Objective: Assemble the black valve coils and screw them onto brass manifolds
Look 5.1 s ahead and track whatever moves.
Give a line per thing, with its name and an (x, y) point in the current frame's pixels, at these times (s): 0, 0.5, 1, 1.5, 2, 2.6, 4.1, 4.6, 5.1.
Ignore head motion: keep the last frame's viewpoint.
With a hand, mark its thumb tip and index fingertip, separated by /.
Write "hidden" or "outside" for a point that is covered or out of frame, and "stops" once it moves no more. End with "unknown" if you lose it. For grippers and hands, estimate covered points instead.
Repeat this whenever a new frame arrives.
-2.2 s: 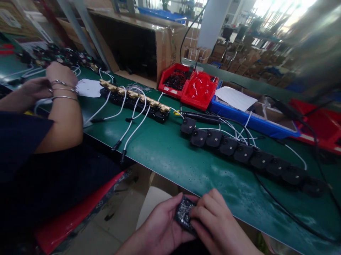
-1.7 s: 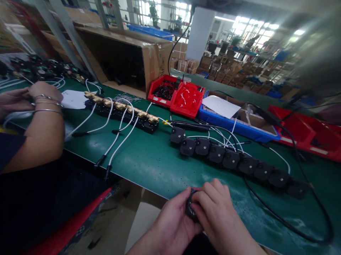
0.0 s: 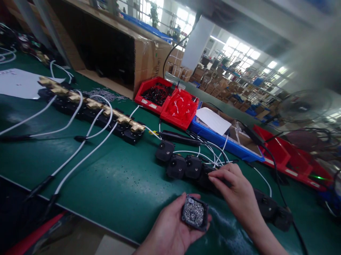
small black tray of screws: (194, 213) (195, 215) (195, 216) (196, 215) (200, 219) (209, 223) (210, 220) stops
left hand: (186, 193)/(197, 196) (186, 194)/(197, 198) (186, 194)/(197, 198) (186, 195)/(197, 199) (194, 198)/(206, 202) (202, 202)/(214, 206) (201, 198)/(211, 202) stops
right hand: (212, 176)/(210, 177) (209, 174)/(207, 176) (209, 172)/(211, 170) (212, 171)/(213, 166) (206, 219)/(199, 218) (215, 217)/(216, 226) (223, 183)/(221, 183) (221, 181)/(225, 181) (236, 181)/(237, 179)

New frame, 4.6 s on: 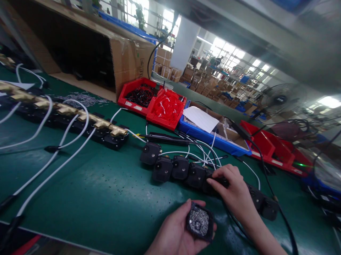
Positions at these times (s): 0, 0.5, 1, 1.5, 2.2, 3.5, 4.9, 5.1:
small black tray of screws: (200, 222) (200, 221) (206, 226) (215, 227) (221, 223) (198, 233) (202, 233) (203, 233)
left hand: (189, 200)/(201, 204) (190, 199)/(201, 203) (201, 206)/(212, 211) (210, 207)/(221, 213) (210, 202)/(219, 206) (192, 212)/(199, 214) (196, 210)/(204, 213) (195, 210)/(204, 213)
right hand: (209, 179)/(213, 179) (222, 178)/(223, 176) (207, 224)/(201, 226) (217, 227)/(213, 230) (237, 193)/(234, 190) (221, 218)/(215, 216) (222, 216)/(217, 215) (220, 213)/(216, 215)

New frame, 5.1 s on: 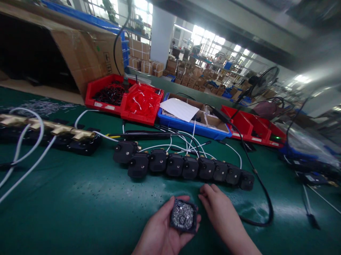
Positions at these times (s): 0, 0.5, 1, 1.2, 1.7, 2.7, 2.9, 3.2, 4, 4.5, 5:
small black tray of screws: (184, 216) (184, 215) (184, 215) (184, 216) (186, 223) (190, 230) (191, 227) (193, 219) (200, 201) (200, 201) (196, 205)
left hand: (176, 197)/(186, 198) (175, 196)/(186, 198) (176, 196)/(187, 197) (176, 197)/(187, 198) (177, 203)/(188, 203) (182, 207)/(194, 210) (184, 207)/(194, 211) (186, 200)/(197, 202) (190, 185)/(200, 186) (189, 185)/(199, 186) (186, 187)/(193, 188)
right hand: (204, 195)/(201, 197) (203, 194)/(202, 197) (214, 200)/(203, 198) (215, 202)/(204, 197) (217, 205)/(204, 200) (198, 223)/(192, 229) (198, 221)/(193, 226) (199, 217)/(195, 223) (211, 184)/(208, 186) (208, 169)/(206, 170) (212, 171)/(210, 170)

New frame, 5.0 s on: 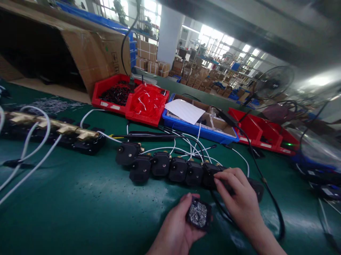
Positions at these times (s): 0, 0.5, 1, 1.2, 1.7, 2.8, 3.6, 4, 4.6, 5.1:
small black tray of screws: (199, 215) (192, 217) (197, 214) (203, 211) (206, 211) stops
left hand: (189, 194)/(197, 195) (191, 201)/(193, 197) (197, 225)/(197, 202) (206, 220)/(203, 199) (212, 178)/(221, 166) (207, 173)/(215, 173) (208, 178)/(213, 169) (208, 179)/(213, 169) (221, 177)/(224, 173) (222, 173)/(224, 174)
right hand: (218, 179)/(216, 178) (218, 198)/(214, 197) (205, 209)/(201, 212) (207, 206)/(207, 211) (222, 198)/(220, 200) (215, 175)/(212, 178) (211, 209)/(213, 213) (212, 206)/(210, 211) (226, 177)/(226, 182) (229, 178)/(226, 180)

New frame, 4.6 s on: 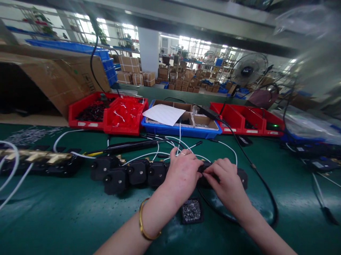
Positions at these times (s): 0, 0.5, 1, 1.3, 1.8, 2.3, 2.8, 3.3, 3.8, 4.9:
left hand: (201, 173)/(204, 169) (201, 169)/(204, 169) (201, 172)/(204, 168) (201, 175)/(204, 167) (203, 176)/(205, 168) (218, 173)/(219, 169) (219, 171)/(221, 171) (220, 170)/(222, 170) (219, 168)/(221, 171) (216, 168)/(221, 171)
right hand: (206, 172)/(206, 177) (207, 172)/(206, 175) (214, 173)/(213, 172) (198, 208)/(196, 213) (203, 203)/(198, 209) (229, 175)/(224, 174) (230, 175)/(226, 174) (230, 174)/(226, 173) (226, 174)/(223, 176) (221, 171)/(222, 168)

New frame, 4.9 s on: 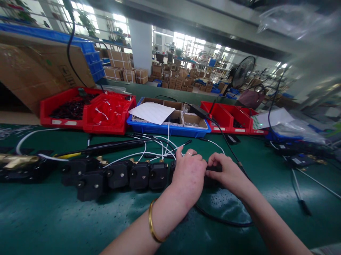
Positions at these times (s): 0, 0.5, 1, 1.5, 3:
left hand: (202, 168)/(207, 171) (204, 173)/(207, 169) (204, 174)/(206, 169) (218, 177)/(222, 171) (222, 173)/(225, 174)
right hand: (208, 171)/(208, 168) (187, 211)/(181, 216) (168, 208)/(168, 196) (228, 189)/(227, 188) (226, 177)/(224, 179)

